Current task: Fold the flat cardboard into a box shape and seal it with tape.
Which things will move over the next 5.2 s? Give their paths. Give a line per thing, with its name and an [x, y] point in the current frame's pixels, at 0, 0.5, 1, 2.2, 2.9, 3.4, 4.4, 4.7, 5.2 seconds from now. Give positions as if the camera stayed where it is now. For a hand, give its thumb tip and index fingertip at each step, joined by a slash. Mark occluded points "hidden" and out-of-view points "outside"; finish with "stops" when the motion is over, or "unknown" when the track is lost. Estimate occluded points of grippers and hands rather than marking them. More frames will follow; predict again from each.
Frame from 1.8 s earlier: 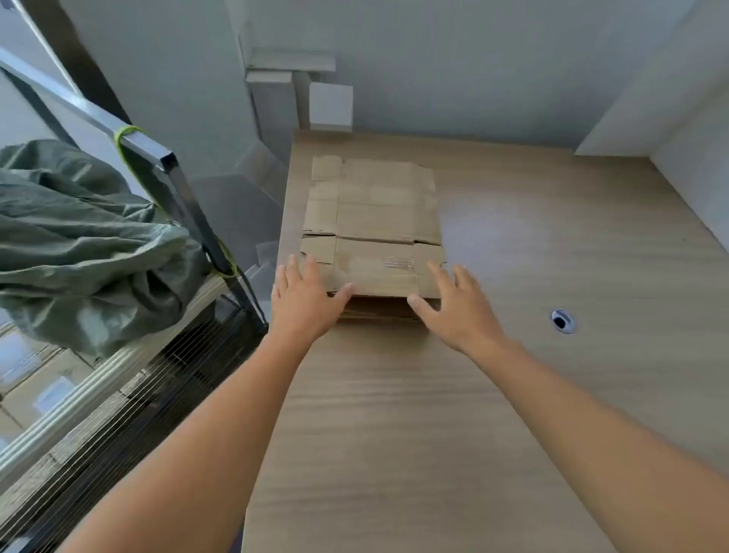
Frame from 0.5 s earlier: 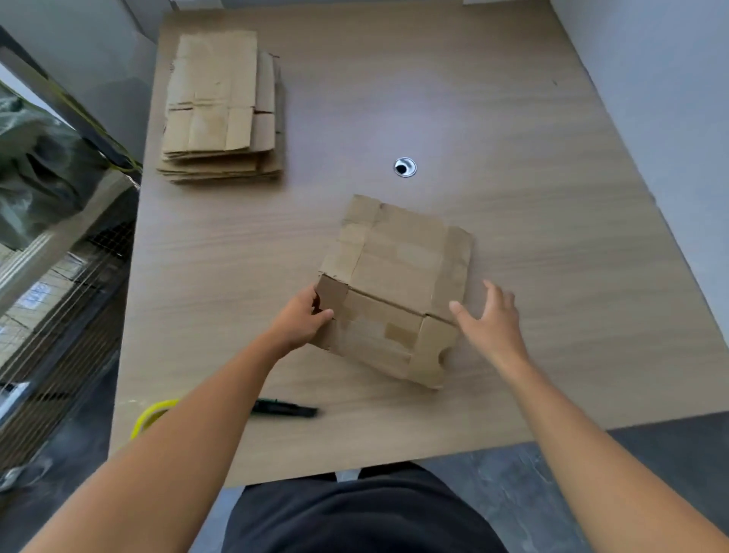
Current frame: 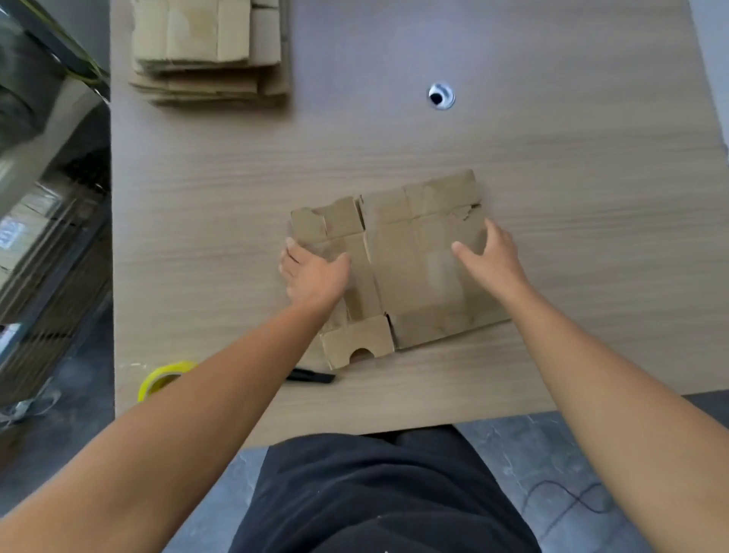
brown cardboard box: [396, 269] [439, 240] [459, 249] [510, 242] [458, 299] [448, 277] [384, 294] [392, 298] [415, 308]
yellow tape roll: [167, 385] [167, 385] [167, 385] [167, 385] [167, 385] [167, 385] [176, 362] [302, 272] [386, 266]
left hand: [344, 257]/[287, 245] [356, 187]/[328, 197] [369, 228]/[353, 191] [410, 173]/[386, 151] [406, 262]/[403, 266] [399, 255]/[385, 227] [192, 401]/[189, 400] [318, 340]/[311, 326] [420, 324]/[392, 302]
right hand: [455, 244]/[488, 222] [523, 189]/[523, 195] [563, 227]/[558, 171] [617, 273]/[584, 267] [509, 263]/[531, 223] [453, 278]/[448, 231] [373, 309]/[382, 248] [392, 302]/[390, 243] [442, 263]/[433, 210]

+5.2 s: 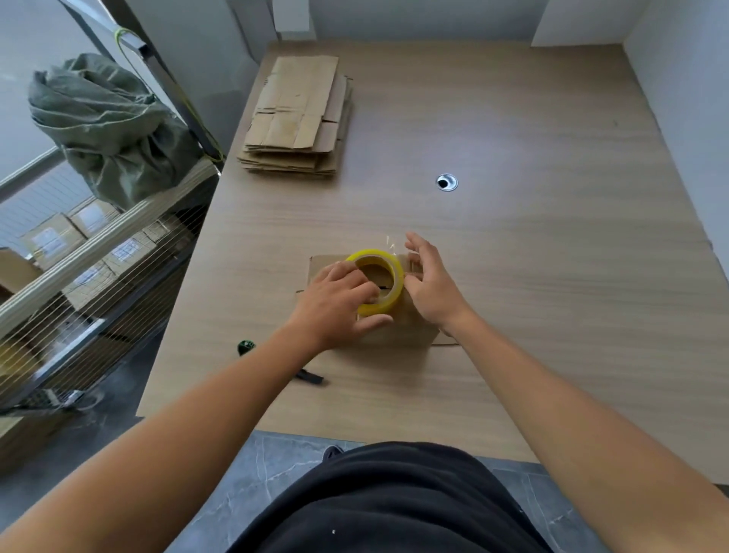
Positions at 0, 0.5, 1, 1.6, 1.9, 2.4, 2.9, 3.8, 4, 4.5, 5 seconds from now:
brown cardboard box: [382, 302] [382, 299] [384, 298] [379, 300] [379, 299] [379, 301] [383, 300] [369, 294] [365, 293] [352, 289] [345, 288]
yellow tape roll: [374, 282] [379, 271] [390, 269] [397, 267] [401, 268] [405, 274] [408, 274] [293, 268] [277, 271] [238, 263] [238, 232]
left hand: [384, 315]/[368, 300] [377, 314]/[359, 304] [387, 307]/[363, 295] [390, 305]/[365, 295] [390, 303]/[365, 296] [393, 313]/[366, 300] [392, 313]/[365, 297] [314, 264]/[304, 263] [313, 269]/[308, 248] [311, 268]/[311, 241] [309, 256]/[307, 244]
right hand: [411, 278]/[408, 239] [409, 279]/[397, 264] [432, 278]/[437, 283] [448, 288]/[456, 288] [448, 296]/[459, 293] [441, 299]/[448, 298] [419, 280]/[413, 258] [406, 280]/[408, 252] [402, 280]/[404, 253] [390, 279]/[405, 258] [362, 268]/[381, 243]

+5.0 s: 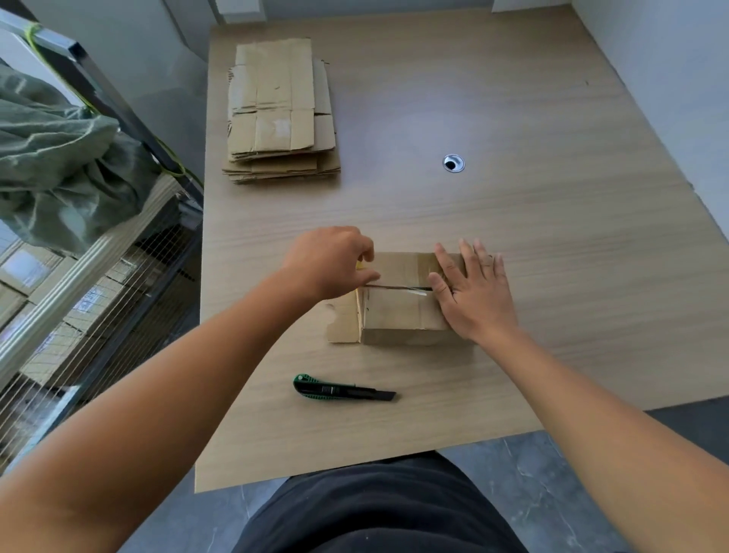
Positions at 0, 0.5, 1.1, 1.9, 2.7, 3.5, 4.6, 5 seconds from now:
brown cardboard box: [416, 296] [411, 295] [430, 298] [431, 299] [419, 298] [401, 294] [368, 302] [368, 302]
yellow tape roll: [355, 267] [328, 295] [329, 298] [329, 301] [280, 325] [240, 272] [244, 379] [321, 415]
green and black utility knife: [343, 390] [343, 390] [343, 390] [359, 406] [374, 318] [367, 320] [397, 325] [431, 380]
left hand: [379, 271]/[369, 257] [369, 281]/[367, 243] [371, 280]/[367, 248] [368, 282]/[366, 249] [315, 304]/[312, 304] [272, 254]/[264, 255] [260, 345]/[275, 354] [336, 371]/[367, 385]
right hand: [436, 272]/[441, 241] [436, 271]/[448, 240] [341, 378]/[370, 415] [369, 397]/[364, 390] [360, 305]/[364, 297] [345, 311]/[362, 310] [356, 336]/[370, 310] [375, 404]/[384, 385]

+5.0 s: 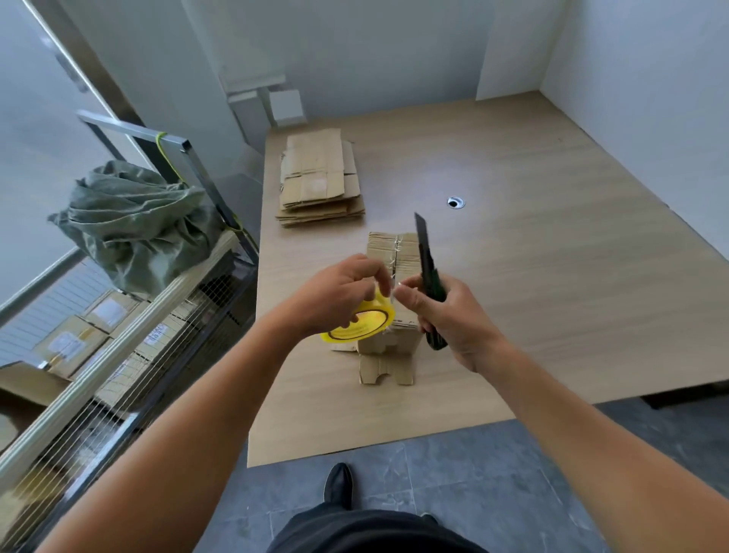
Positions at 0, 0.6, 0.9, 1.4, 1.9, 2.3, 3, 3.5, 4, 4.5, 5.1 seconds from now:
brown cardboard box: [390, 302] [390, 302] [390, 302] [390, 302] [390, 302] [389, 297] [379, 292] [379, 289] [389, 294] stops
yellow tape roll: [359, 320] [378, 295] [375, 251] [321, 232] [328, 258] [322, 259] [322, 248] [322, 240] [347, 304] [432, 421] [295, 381]
green and black utility knife: [429, 280] [436, 246] [452, 207] [457, 229] [440, 223] [370, 264] [362, 264] [362, 253] [403, 265] [449, 338] [510, 318]
left hand: [368, 292]/[388, 295] [396, 268]/[409, 270] [381, 222]/[382, 213] [356, 224]/[348, 223] [355, 240]/[350, 243] [347, 241]/[345, 242] [342, 240]/[339, 242] [323, 223]/[319, 226] [348, 274]/[359, 272] [437, 375]/[443, 363] [336, 351]/[339, 351]
right hand: [394, 292]/[400, 292] [410, 265]/[421, 271] [426, 216]/[433, 217] [440, 235]/[443, 233] [430, 219]/[440, 226] [367, 248]/[374, 267] [359, 250]/[366, 259] [353, 237]/[359, 251] [385, 261]/[390, 273] [438, 366]/[457, 383] [477, 319]/[481, 324]

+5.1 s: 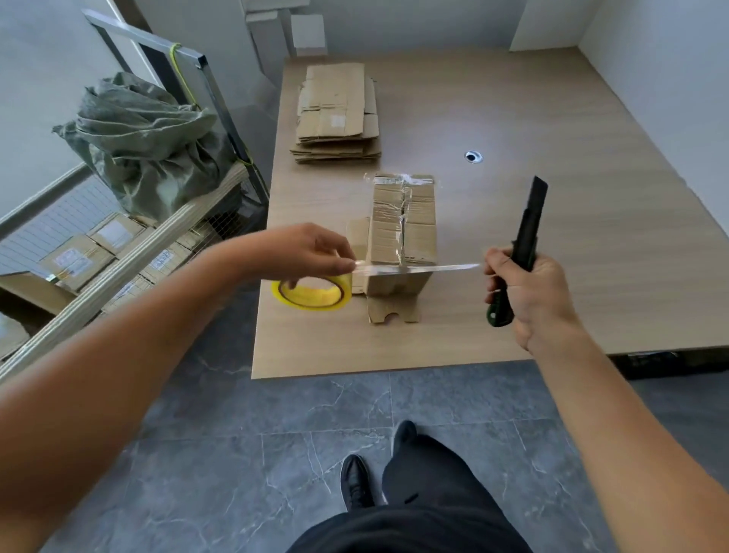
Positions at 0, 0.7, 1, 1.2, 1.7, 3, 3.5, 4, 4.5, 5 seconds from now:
brown cardboard box: [399, 239] [399, 239] [404, 226] [399, 226] [397, 227] [390, 221] [393, 220] [393, 220] [393, 220] [392, 236]
yellow tape roll: [311, 290] [330, 279] [336, 279] [335, 275] [314, 279] [279, 303] stops
green and black utility knife: [519, 253] [466, 262] [391, 266] [385, 270] [373, 283] [359, 285] [351, 311] [348, 308] [356, 305] [356, 305]
left hand: [352, 265]/[354, 268] [368, 256]/[358, 259] [370, 252]/[363, 255] [347, 263]/[353, 252] [340, 261]/[336, 264] [300, 316]/[308, 310] [312, 320]/[312, 318] [312, 322]/[313, 301] [366, 236]/[359, 206] [371, 174]/[370, 174]
right hand: [487, 253]/[491, 258] [450, 254]/[459, 265] [390, 250]/[393, 269] [384, 255]/[385, 278] [368, 267]/[379, 281] [359, 291]/[376, 295] [351, 321]/[361, 312] [351, 319]/[360, 300] [408, 235]/[426, 218] [393, 172]/[403, 163]

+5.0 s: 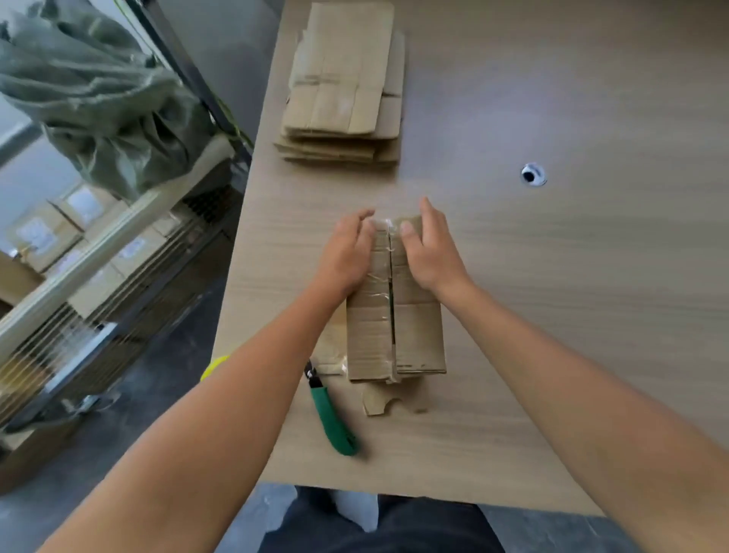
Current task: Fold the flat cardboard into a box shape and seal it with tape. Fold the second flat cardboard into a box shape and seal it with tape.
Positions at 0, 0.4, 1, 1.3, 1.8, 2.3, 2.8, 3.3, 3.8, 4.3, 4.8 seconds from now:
brown cardboard box: [393, 302] [398, 297] [396, 296] [416, 317] [444, 310] [505, 395] [501, 414] [526, 371] [640, 299] outside outside
left hand: [369, 223]/[372, 214] [340, 219]/[340, 218] [371, 336]/[345, 305] [389, 336]/[345, 305] [407, 258]/[401, 249] [417, 387]/[415, 369] [516, 414]/[424, 391] [458, 377]/[450, 366] [577, 294]/[585, 278] outside outside
right hand: [404, 224]/[423, 201] [446, 224]/[448, 214] [439, 335]/[454, 316] [454, 347]/[499, 345] [546, 353]/[523, 338] [660, 463]/[722, 432] [567, 528]/[585, 476] [558, 418]/[615, 362] [684, 339]/[720, 307] outside outside

